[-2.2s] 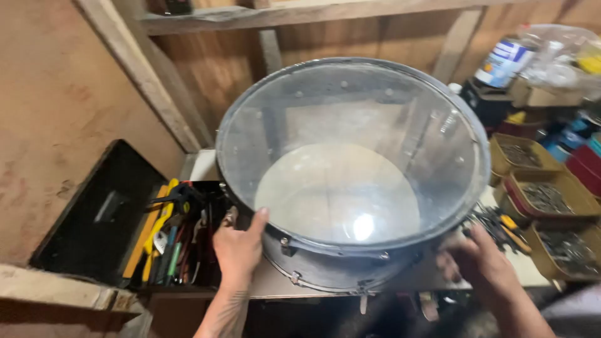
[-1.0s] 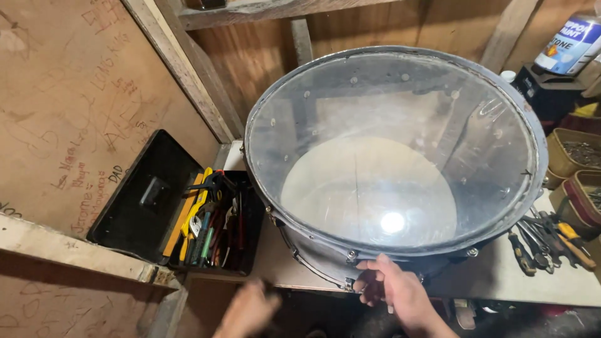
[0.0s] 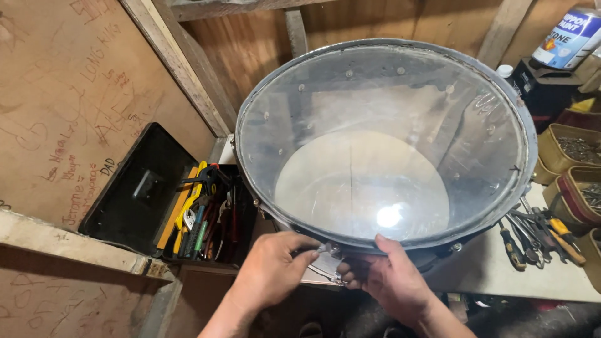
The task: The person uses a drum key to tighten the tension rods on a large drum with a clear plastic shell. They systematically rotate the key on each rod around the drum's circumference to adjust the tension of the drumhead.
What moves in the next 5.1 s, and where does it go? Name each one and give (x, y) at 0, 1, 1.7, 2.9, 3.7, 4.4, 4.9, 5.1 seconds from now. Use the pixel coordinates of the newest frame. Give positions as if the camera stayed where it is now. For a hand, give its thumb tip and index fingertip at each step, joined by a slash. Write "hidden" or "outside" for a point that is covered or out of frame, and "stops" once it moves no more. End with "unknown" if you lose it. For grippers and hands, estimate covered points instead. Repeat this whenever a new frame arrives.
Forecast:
large drum with clear head: (383, 160) (414, 144) (405, 149) (392, 153) (402, 150) (393, 152) (391, 150) (395, 156)
small silver wrench: (310, 249) (350, 280) (341, 262) (311, 263) (308, 277) (283, 238) (327, 268) (283, 255)
metal tension rod: (332, 250) (321, 240) (319, 243) (322, 247) (311, 243) (305, 232) (309, 225) (305, 227)
left hand: (314, 253)/(317, 243) (340, 260)/(342, 261) (315, 263)/(311, 255) (306, 267)/(308, 269) (310, 285)/(309, 276) (277, 237)/(279, 234) (338, 279)/(333, 274) (284, 249)/(283, 245)
right hand: (379, 236)/(340, 253) (368, 237)/(335, 253) (363, 234)/(332, 248) (366, 237)/(333, 252) (353, 242)/(320, 257) (348, 229)/(315, 244) (346, 225)/(314, 239) (347, 226)/(314, 239)

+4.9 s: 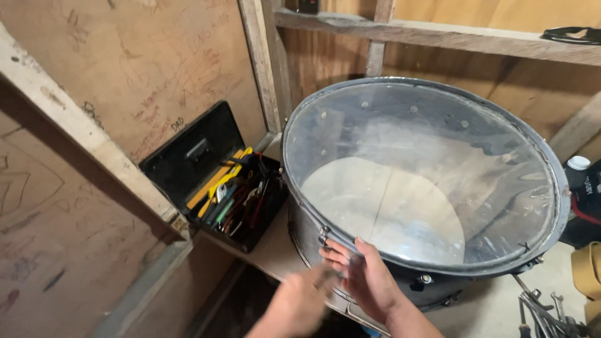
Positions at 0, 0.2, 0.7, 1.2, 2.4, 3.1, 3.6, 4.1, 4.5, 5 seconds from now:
small silver wrench: (329, 272) (296, 245) (300, 231) (341, 264) (302, 239) (311, 249) (299, 228) (308, 250) (330, 259) (297, 234)
left hand: (336, 285)/(332, 281) (299, 239)/(298, 237) (300, 229)/(299, 227) (341, 252)/(346, 261) (304, 237)/(295, 252) (312, 252)/(313, 250) (303, 229)/(299, 226) (315, 255)/(303, 253) (341, 263)/(339, 264) (304, 232)/(302, 231)
right hand: (359, 241)/(325, 245) (360, 242)/(326, 245) (359, 243)/(325, 245) (353, 242)/(329, 258) (358, 240)/(325, 246) (357, 241)/(325, 247) (356, 240)/(323, 243) (358, 240)/(326, 243) (361, 242)/(333, 247) (358, 241)/(325, 244)

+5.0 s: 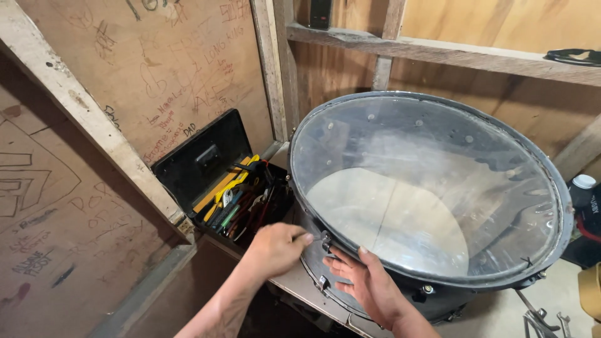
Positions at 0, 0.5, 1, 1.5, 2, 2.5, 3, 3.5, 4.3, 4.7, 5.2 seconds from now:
small silver wrench: (302, 238) (323, 272) (315, 253) (310, 231) (334, 271) (316, 262) (306, 233) (350, 273) (309, 235) (346, 277) (309, 256)
left hand: (309, 238)/(307, 236) (330, 258)/(322, 262) (326, 252)/(324, 255) (316, 232)/(312, 231) (335, 267)/(334, 272) (319, 266)/(321, 266) (308, 232)/(305, 230) (347, 257)/(349, 267) (312, 232)/(307, 229) (341, 257)/(349, 265) (320, 254)/(316, 252)

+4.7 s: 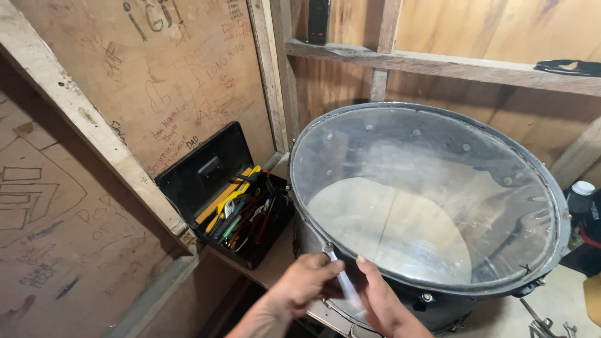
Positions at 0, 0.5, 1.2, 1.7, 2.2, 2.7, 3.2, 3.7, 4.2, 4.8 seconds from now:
small silver wrench: (346, 281) (309, 261) (310, 249) (332, 269) (309, 242) (349, 276) (304, 254) (325, 274) (316, 256) (311, 246)
left hand: (340, 262)/(348, 269) (319, 258)/(317, 257) (313, 248)/(307, 247) (339, 269)/(338, 270) (311, 239)/(310, 236) (340, 257)/(344, 267) (311, 249)/(309, 249) (332, 263)/(329, 266) (324, 259)/(323, 261) (316, 247)/(308, 250)

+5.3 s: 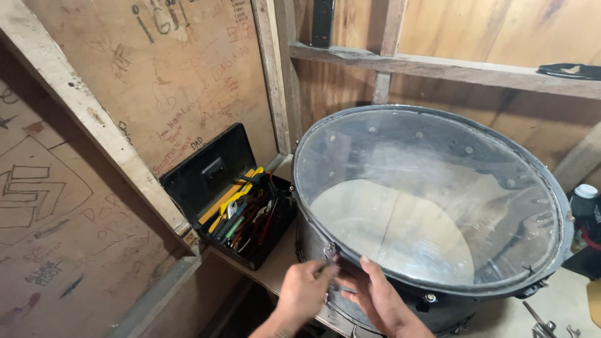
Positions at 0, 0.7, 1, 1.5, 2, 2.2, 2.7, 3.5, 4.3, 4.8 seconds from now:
small silver wrench: (325, 268) (319, 258) (346, 274) (312, 244) (354, 280) (323, 264) (317, 240) (311, 253) (313, 249) (319, 265)
left hand: (334, 268)/(334, 270) (324, 260)/(323, 258) (347, 264)/(346, 275) (318, 242)/(315, 241) (345, 255)/(349, 265) (333, 259)/(334, 264) (323, 240)/(318, 238) (321, 248)/(319, 248) (326, 253)/(309, 255) (332, 274)/(329, 267)

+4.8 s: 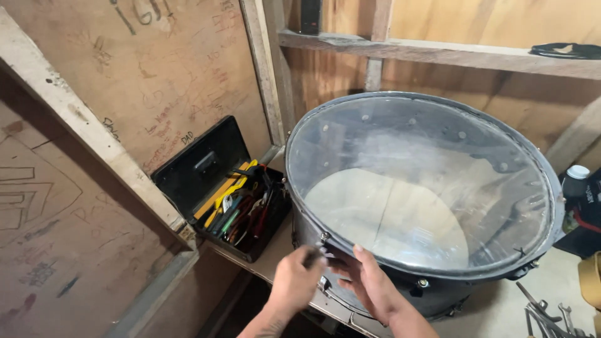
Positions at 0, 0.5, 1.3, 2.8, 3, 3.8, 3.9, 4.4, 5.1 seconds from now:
large drum with clear head: (422, 199) (418, 199) (396, 199) (392, 202) (391, 203) (389, 201) (386, 200) (380, 198) (379, 198)
small silver wrench: (313, 256) (300, 235) (332, 268) (306, 236) (307, 234) (313, 252) (312, 256) (304, 252) (304, 251)
left hand: (326, 265)/(324, 258) (310, 234)/(306, 231) (334, 256)/(334, 262) (314, 234)/(312, 235) (315, 237)/(312, 235) (323, 252)/(322, 242) stops

